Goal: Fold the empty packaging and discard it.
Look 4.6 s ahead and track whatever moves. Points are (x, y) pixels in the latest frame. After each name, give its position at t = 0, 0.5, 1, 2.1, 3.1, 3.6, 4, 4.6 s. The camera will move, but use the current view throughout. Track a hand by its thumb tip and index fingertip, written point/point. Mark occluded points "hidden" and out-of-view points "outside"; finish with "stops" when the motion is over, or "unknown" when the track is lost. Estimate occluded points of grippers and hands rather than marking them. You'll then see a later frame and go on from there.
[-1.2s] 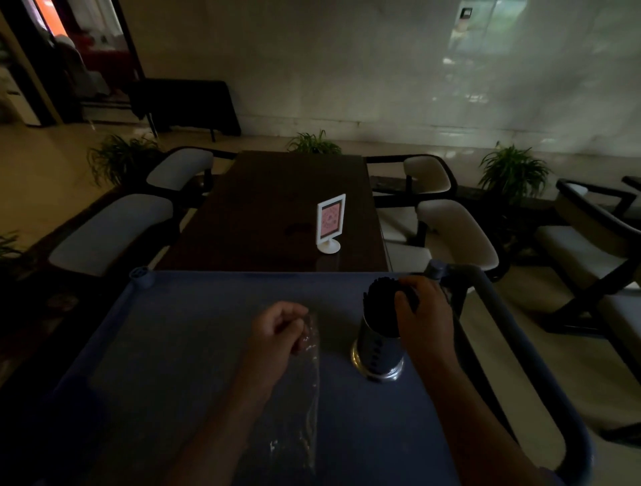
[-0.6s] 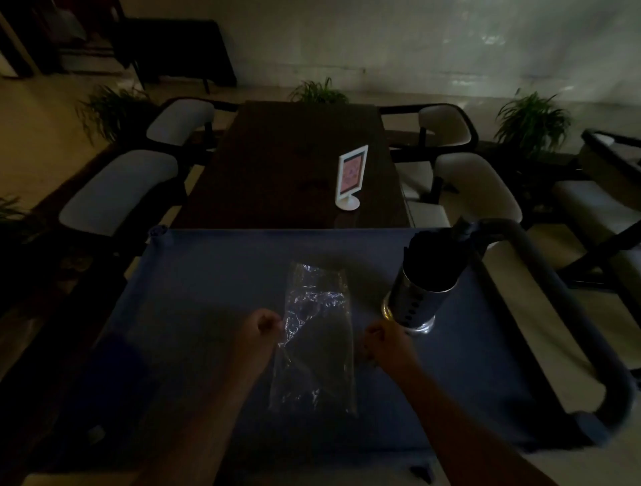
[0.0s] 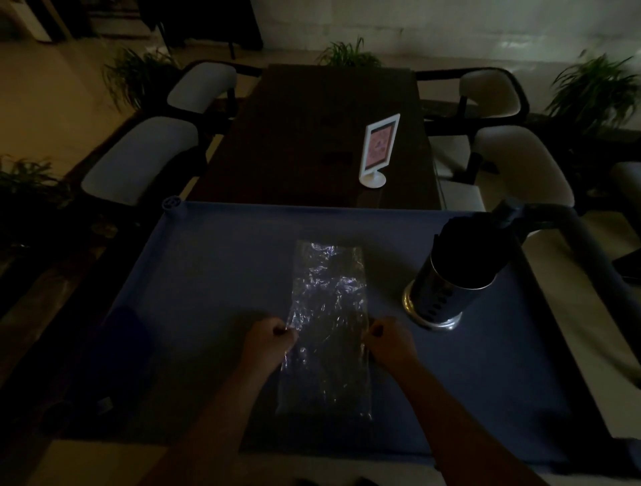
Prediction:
clear plastic bag: (327, 329) (343, 336) (366, 313) (385, 387) (400, 379) (383, 383) (376, 402) (357, 387)
left hand: (295, 332)/(293, 340) (289, 342)/(294, 343) (300, 346)/(310, 336) (323, 346)/(316, 306) (331, 362)/(344, 346) (335, 371)/(321, 371) (327, 404)/(333, 389) (364, 392)/(361, 378)
right hand: (367, 337)/(368, 345) (393, 344)/(397, 347) (431, 331)/(419, 325) (437, 337)/(423, 325) (473, 351)/(455, 341) (433, 364)/(439, 344) (411, 359)/(406, 327) (477, 327)/(419, 311)

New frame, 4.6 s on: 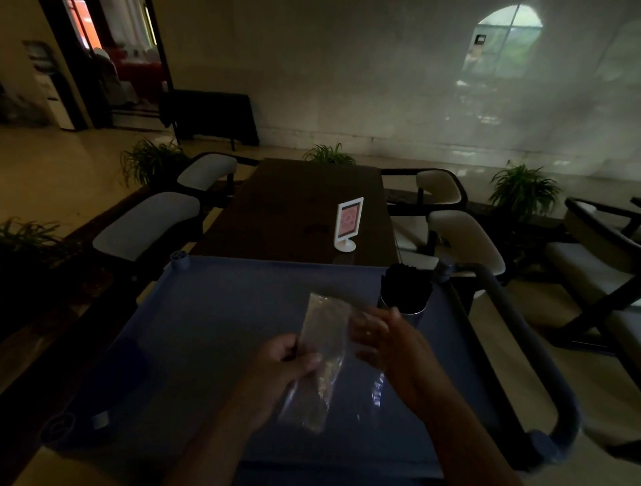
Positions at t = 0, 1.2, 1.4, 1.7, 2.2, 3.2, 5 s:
clear plastic bag: (319, 361) (335, 369) (328, 375) (334, 389) (327, 373) (316, 349) outside
left hand: (323, 364)/(322, 355) (312, 359)/(320, 348) (304, 358)/(314, 359) (321, 363)/(321, 366) (311, 368)/(311, 363) (302, 359)/(300, 370) outside
right hand: (387, 309)/(360, 311) (349, 365)/(334, 352) (358, 372)/(343, 364) (373, 328)/(346, 369) (360, 331)/(346, 349) (331, 367)/(326, 369) unknown

